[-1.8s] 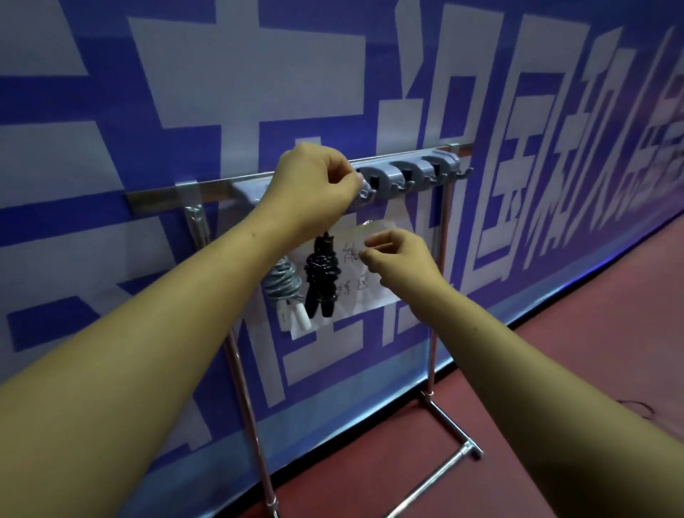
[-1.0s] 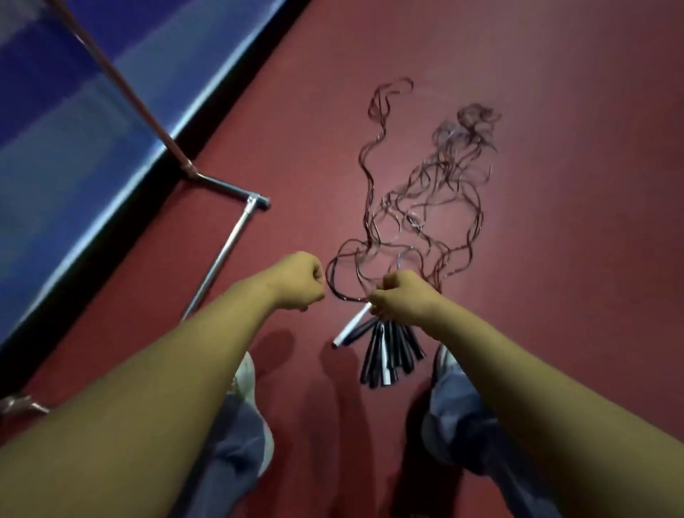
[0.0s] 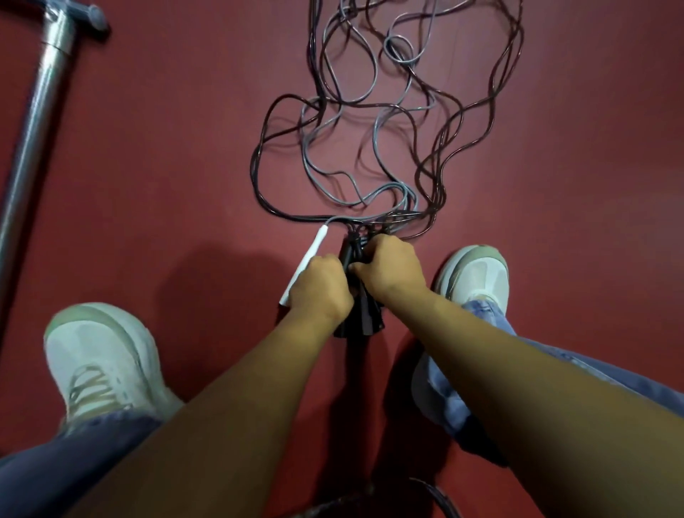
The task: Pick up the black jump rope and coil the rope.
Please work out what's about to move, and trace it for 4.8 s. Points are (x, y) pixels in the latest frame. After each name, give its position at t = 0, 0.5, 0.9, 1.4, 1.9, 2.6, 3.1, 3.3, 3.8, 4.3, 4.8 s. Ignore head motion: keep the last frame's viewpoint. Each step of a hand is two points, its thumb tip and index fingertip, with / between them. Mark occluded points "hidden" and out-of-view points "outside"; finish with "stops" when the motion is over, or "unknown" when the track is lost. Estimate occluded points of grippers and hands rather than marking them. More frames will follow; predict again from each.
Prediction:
black jump rope: (374, 251) (378, 249) (400, 302) hidden hidden hidden hidden hidden hidden hidden hidden
left hand: (349, 282)/(334, 273) (328, 276)/(316, 274) (314, 270)/(301, 271) unknown
right hand: (352, 267)/(366, 259) (378, 259)/(388, 247) (366, 253)/(366, 269) unknown

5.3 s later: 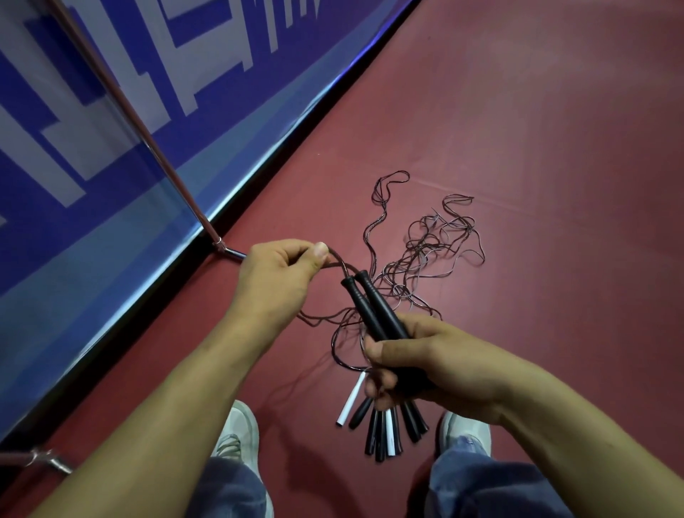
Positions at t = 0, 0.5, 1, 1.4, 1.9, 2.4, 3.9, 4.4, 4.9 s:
black jump rope: (383, 323) (387, 340) (388, 324) (435, 276) (447, 293) (451, 299) (399, 328) (399, 332) (412, 343)
left hand: (323, 242)/(333, 257) (351, 259)/(350, 282) (336, 251)/(339, 273) (392, 313)/(384, 351) (453, 356)/(426, 357) (456, 354)/(413, 361) (379, 308)/(364, 299) (371, 340)/(369, 357) (398, 375)/(369, 381)
right hand: (363, 353)/(369, 351) (372, 343)/(346, 326) (357, 338)/(389, 350) (401, 281)/(390, 285) (440, 240)/(416, 261) (428, 252)/(428, 277) (370, 363)/(397, 368) (380, 361)/(385, 356) (422, 369)/(425, 366)

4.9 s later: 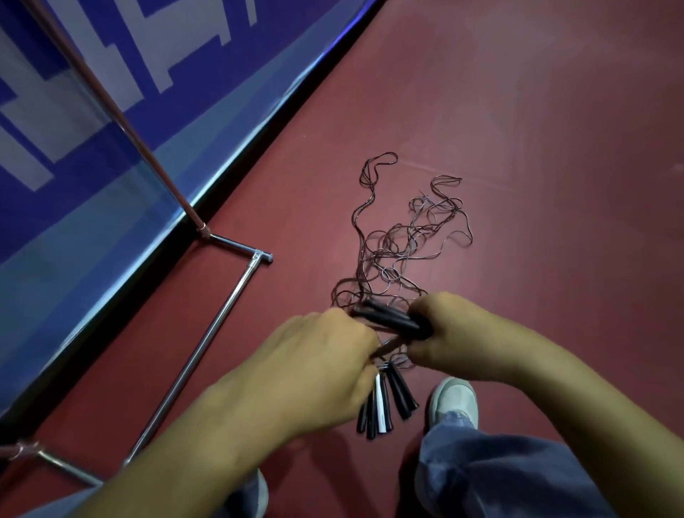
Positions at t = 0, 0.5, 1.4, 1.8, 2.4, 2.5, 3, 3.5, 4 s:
black jump rope: (398, 320) (356, 358) (379, 367) (400, 291) (370, 386) (374, 351) (401, 309) (387, 349) (405, 292)
left hand: (384, 352)/(354, 358) (374, 331)/(364, 323) (381, 360)/(374, 346) (377, 306)/(358, 342) (367, 327)/(366, 326) (352, 304)/(355, 313) (370, 321)/(350, 329) (371, 316)/(364, 321) (372, 316)/(346, 345)
right hand: (408, 346)/(411, 343) (365, 381)/(389, 369) (379, 375)/(392, 370) (387, 320)/(394, 321) (385, 400)/(398, 390) (374, 375)/(387, 369) (407, 324)/(419, 322) (394, 373)/(403, 366) (403, 310)/(416, 318)

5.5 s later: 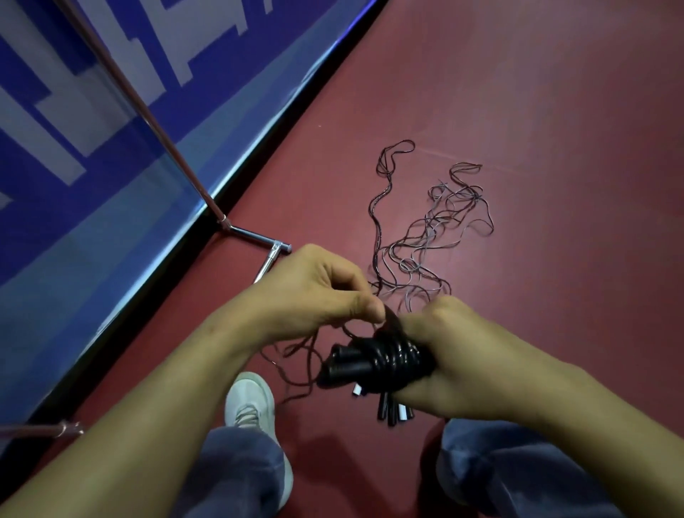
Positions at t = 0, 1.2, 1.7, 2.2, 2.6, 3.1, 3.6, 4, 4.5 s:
black jump rope: (387, 360) (439, 261) (398, 366) (403, 338) (416, 276) (404, 335) (387, 354) (409, 285) (408, 278)
left hand: (394, 319)/(375, 318) (391, 301)/(383, 339) (375, 357)/(374, 353) (376, 301)/(375, 326) (373, 288)/(380, 313) (388, 346)/(377, 352) (376, 316)/(371, 328) (383, 317)/(368, 341) (377, 298)/(356, 320)
right hand: (391, 379)/(409, 366) (429, 292)/(443, 300) (417, 384)/(426, 378) (408, 379)/(429, 371) (403, 313)/(424, 318) (409, 344)/(421, 343) (375, 376)/(404, 375) (406, 309)/(399, 274) (403, 311)/(405, 291)

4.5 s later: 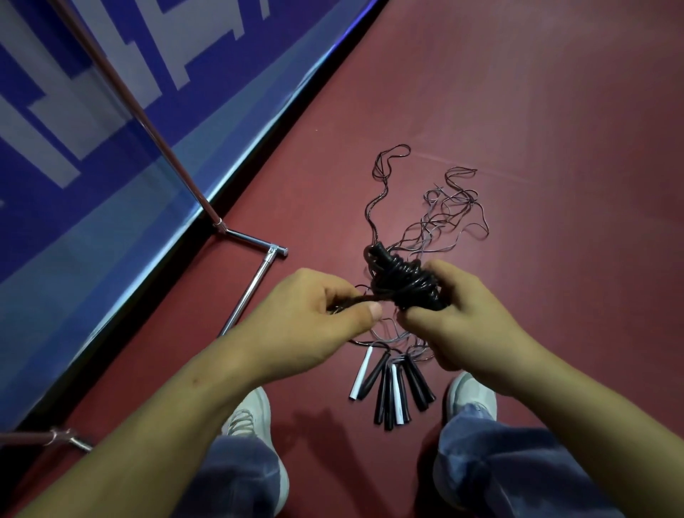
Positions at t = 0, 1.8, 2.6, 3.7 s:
black jump rope: (406, 283) (398, 306) (416, 279) (416, 312)
left hand: (375, 303)/(355, 326) (372, 272)/(382, 282) (362, 286)/(372, 251) (370, 281)/(382, 263)
right hand: (401, 316)/(403, 296) (354, 354)/(365, 301) (402, 293)/(382, 266) (407, 388)/(390, 330)

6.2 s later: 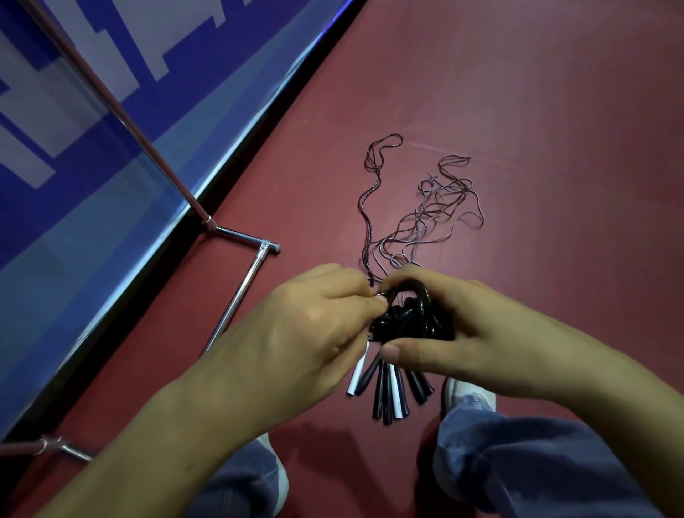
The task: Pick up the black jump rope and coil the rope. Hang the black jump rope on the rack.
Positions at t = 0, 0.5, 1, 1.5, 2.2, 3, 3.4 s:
black jump rope: (410, 317) (421, 312) (421, 320) (409, 313) (402, 300) stops
left hand: (366, 310)/(378, 302) (379, 305)/(387, 286) (377, 305)/(391, 304) (361, 299)/(357, 299) (368, 288)/(356, 312) (306, 273)/(317, 281) (333, 256)/(336, 273)
right hand: (380, 354)/(377, 302) (392, 349)/(384, 302) (396, 355)/(391, 316) (382, 344)/(376, 319) (372, 328)/(368, 271) (382, 323)/(366, 285) (366, 345)/(378, 288)

